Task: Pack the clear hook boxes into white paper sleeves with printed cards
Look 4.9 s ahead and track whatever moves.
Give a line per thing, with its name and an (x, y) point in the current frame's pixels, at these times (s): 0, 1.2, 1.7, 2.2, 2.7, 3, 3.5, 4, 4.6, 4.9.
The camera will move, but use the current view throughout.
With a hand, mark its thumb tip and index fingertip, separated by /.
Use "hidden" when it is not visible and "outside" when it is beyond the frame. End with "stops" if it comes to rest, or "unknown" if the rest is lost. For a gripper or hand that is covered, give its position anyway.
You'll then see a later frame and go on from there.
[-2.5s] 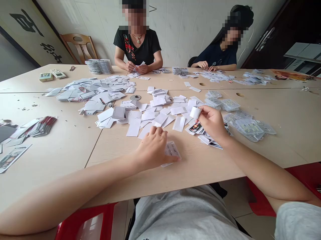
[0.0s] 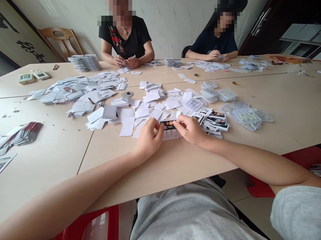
left hand: (162, 125)/(158, 132) (162, 125)/(158, 132) (162, 125)/(158, 132) (161, 126)/(158, 131) (163, 121)/(155, 130) (166, 123)/(164, 124) (167, 123)/(166, 124) (167, 121)/(168, 127) stops
right hand: (174, 123)/(183, 129) (175, 123)/(185, 128) (174, 123)/(185, 128) (175, 123)/(184, 130) (177, 119)/(189, 128) (174, 124)/(185, 132) (171, 126)/(182, 135) (175, 120)/(185, 130) (177, 118)/(186, 129) (176, 118)/(186, 127)

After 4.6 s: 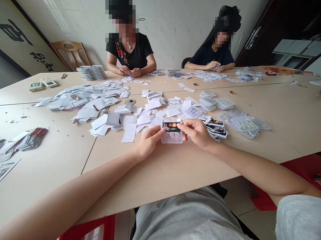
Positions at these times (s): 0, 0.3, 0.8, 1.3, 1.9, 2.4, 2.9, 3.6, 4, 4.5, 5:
clear plastic hook box: (172, 134) (172, 134) (172, 143) (172, 142) (173, 141) (175, 87) (170, 85) stops
black printed label: (172, 127) (172, 128) (171, 135) (173, 135) (172, 134) (174, 85) (170, 84) stops
clear plastic hook box: hidden hidden hidden hidden hidden hidden (207, 103) (209, 98) (195, 119) (175, 151) (174, 151)
black printed label: hidden hidden hidden hidden hidden hidden (193, 128) (193, 128) (195, 127) (194, 127) (174, 123)
left hand: (168, 128)/(168, 135) (169, 129)/(169, 135) (169, 129)/(170, 139) (170, 130)/(164, 141) (167, 129)/(167, 138) (169, 142)/(172, 131) (170, 150)/(179, 145) (171, 149)/(178, 140) (175, 154)/(180, 149) (178, 162)/(185, 162) (171, 133)/(170, 138)
right hand: (178, 126)/(187, 136) (177, 126)/(186, 134) (173, 132)/(176, 139) (174, 138)/(173, 139) (176, 135)/(172, 136) (195, 100)/(194, 96) (207, 107)/(208, 101) (208, 100)/(203, 93) (191, 133)/(180, 126) (191, 127)/(184, 129) (181, 133)/(169, 133)

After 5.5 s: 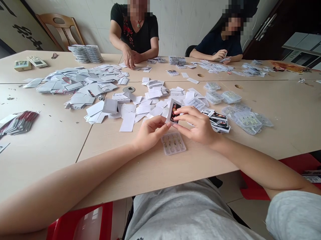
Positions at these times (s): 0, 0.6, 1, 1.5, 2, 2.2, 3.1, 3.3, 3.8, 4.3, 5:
black printed label: (175, 112) (168, 117) (170, 118) (170, 123) (170, 121) (170, 118) (167, 116) (168, 116) (168, 116) (168, 120) (165, 121)
left hand: (172, 125)/(168, 130) (172, 126)/(165, 121) (172, 125)/(171, 127) (175, 131)/(175, 131) (175, 129)/(175, 129) (174, 126)/(173, 126) (175, 125)/(172, 126) (173, 125)/(170, 126) (172, 124)/(169, 126) (168, 124)/(167, 126) (160, 125)/(164, 126)
right hand: (176, 126)/(173, 122) (173, 128)/(171, 120) (174, 128)/(172, 122) (178, 130)/(175, 132) (179, 127)/(176, 130) (179, 125)/(176, 127) (178, 125)/(177, 127) (177, 125)/(177, 126) (177, 121)/(178, 123) (178, 118)/(180, 120) (180, 117)/(182, 119)

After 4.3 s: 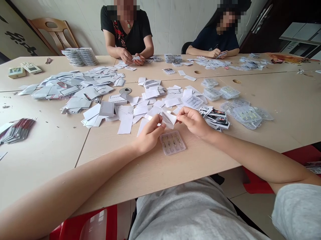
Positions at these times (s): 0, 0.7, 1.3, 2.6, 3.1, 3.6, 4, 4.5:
black printed label: (166, 120) (162, 121) (161, 122) (167, 132) (163, 121) (164, 125) stops
white backing sheet with printed label: (171, 119) (171, 118) (178, 114) (176, 132) (170, 115) stops
left hand: (166, 123)/(165, 126) (158, 125)/(162, 126) (156, 123)/(163, 124) (171, 128)/(163, 126) (172, 125)/(168, 125) (167, 127)/(170, 125) (167, 128)/(171, 127) (172, 126)/(168, 122)
right hand: (176, 117)/(178, 120) (178, 116)/(180, 118) (186, 109)/(187, 112) (174, 121)/(176, 127) (174, 123)/(174, 127) (176, 118)/(174, 122) (176, 118)/(176, 123) (175, 122)/(174, 124)

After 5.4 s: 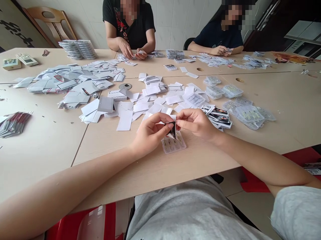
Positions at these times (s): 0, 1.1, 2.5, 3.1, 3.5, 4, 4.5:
black printed label: (171, 129) (174, 130) (170, 120) (171, 123) (173, 128) (173, 125) (178, 126)
white backing sheet with printed label: (173, 118) (172, 118) (167, 103) stops
left hand: (176, 126)/(173, 125) (176, 132)/(175, 132) (174, 129)/(173, 115) (171, 127)/(165, 133) (167, 130)/(163, 135) (169, 129)/(164, 135) (177, 138)/(159, 136)
right hand: (176, 124)/(177, 126) (179, 121)/(179, 124) (173, 127)/(171, 113) (173, 122)/(174, 119) (178, 118)/(183, 125) (176, 126)/(184, 130) (179, 121)/(191, 126)

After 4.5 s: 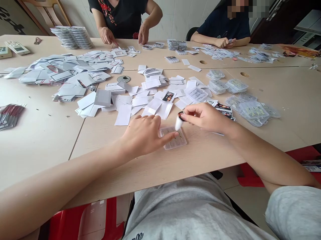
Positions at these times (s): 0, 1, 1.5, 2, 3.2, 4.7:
clear plastic hook box: (174, 137) (171, 122) stops
black printed label: (179, 121) (173, 118) (171, 117) (172, 115) (171, 117) (171, 117)
left hand: (177, 134)/(159, 131) (171, 124)/(161, 123) (167, 123)/(162, 122) (167, 114)/(163, 116) (166, 115)/(161, 119) (166, 116)/(161, 120)
right hand: (180, 117)/(192, 122) (173, 117)/(178, 124) (175, 116)/(182, 124) (176, 115)/(184, 123) stops

